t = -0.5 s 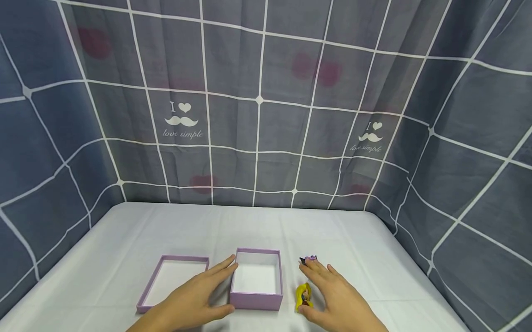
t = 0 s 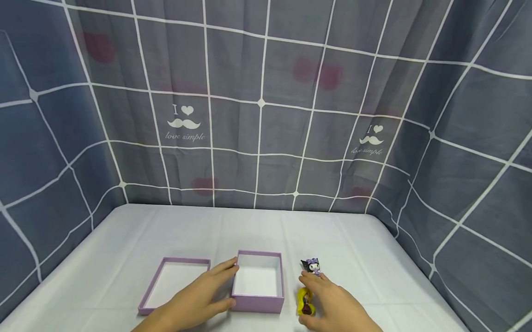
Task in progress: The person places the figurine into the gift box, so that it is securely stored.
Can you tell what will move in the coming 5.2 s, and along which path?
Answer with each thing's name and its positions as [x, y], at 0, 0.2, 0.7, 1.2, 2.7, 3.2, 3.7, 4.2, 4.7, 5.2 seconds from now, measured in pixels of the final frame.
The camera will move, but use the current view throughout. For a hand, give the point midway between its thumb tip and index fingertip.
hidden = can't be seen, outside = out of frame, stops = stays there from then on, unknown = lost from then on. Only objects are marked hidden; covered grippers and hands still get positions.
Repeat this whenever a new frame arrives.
yellow-haired doll figurine: [306, 302] [306, 302] [306, 302] [304, 302] [283, 272] [264, 273] [251, 276] [246, 283] [243, 287] [242, 288]
right hand: [297, 301] [299, 303] [302, 306] [304, 305] [280, 274] [260, 277] [247, 279] [243, 288] [239, 291] [238, 292]

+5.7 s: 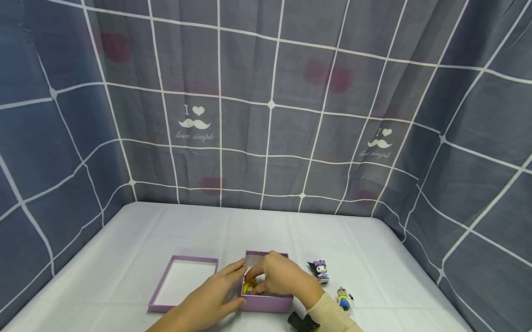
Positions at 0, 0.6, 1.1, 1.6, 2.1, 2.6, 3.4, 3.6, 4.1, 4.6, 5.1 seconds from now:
right hand: [245, 294] [248, 291] [252, 291] [262, 280] [281, 260] [301, 254] [314, 267] [316, 269] [316, 275] [316, 275] [315, 269]

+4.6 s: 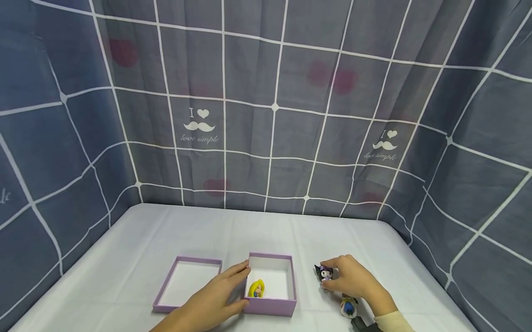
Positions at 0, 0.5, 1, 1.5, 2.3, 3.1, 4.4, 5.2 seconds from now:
black and purple Kuromi figurine: [325, 275] [324, 270] [318, 263] [298, 260] [275, 275] [269, 277] stops
right hand: [320, 278] [319, 272] [312, 265] [294, 262] [269, 278] [261, 282] [257, 285] [261, 281]

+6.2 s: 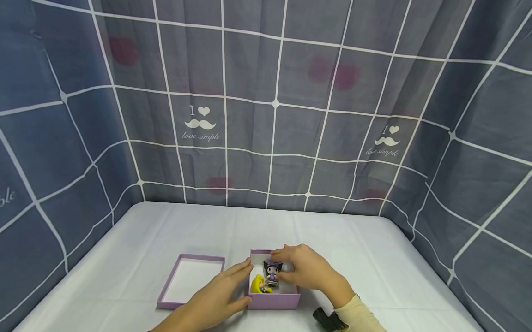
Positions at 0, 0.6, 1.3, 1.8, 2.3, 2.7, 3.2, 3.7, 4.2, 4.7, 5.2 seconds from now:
blue and yellow figurine: [351, 299] [351, 299] [351, 299] [351, 300] [349, 299] [340, 289] [323, 279] [303, 277] [293, 275] [290, 278] [285, 283]
right hand: [271, 270] [304, 264] [343, 293] [349, 306] [347, 303] [338, 294] [322, 283] [302, 281] [290, 280] [286, 282] [284, 287]

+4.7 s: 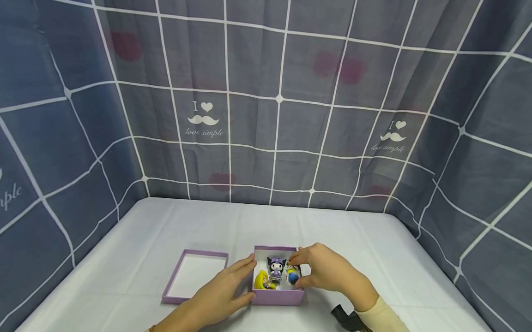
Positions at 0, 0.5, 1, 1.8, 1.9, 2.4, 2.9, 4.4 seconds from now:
blue and yellow figurine: [293, 275] [289, 279] stops
left hand: [253, 282] [253, 282] [254, 282] [253, 281] [253, 281] [253, 282] [236, 255] [184, 261]
right hand: [290, 279] [288, 283] [292, 288] [290, 289] [289, 289] [278, 276] [256, 260] [209, 283]

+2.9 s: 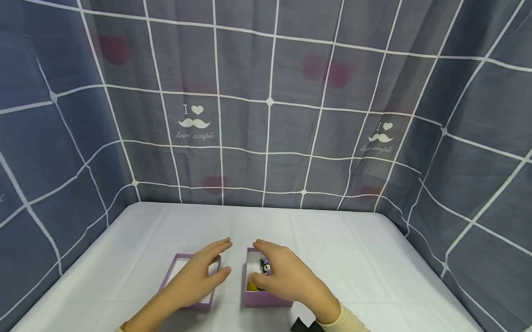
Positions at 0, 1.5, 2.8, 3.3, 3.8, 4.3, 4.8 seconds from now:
purple gift box lid: [188, 281] [189, 282] [203, 248] [226, 240] [249, 241] [259, 242] [264, 243]
left hand: [229, 258] [176, 265] [181, 230] [201, 224] [218, 227] [229, 235] [234, 243]
right hand: [248, 262] [201, 286] [223, 252] [248, 241] [270, 239] [282, 238] [287, 246]

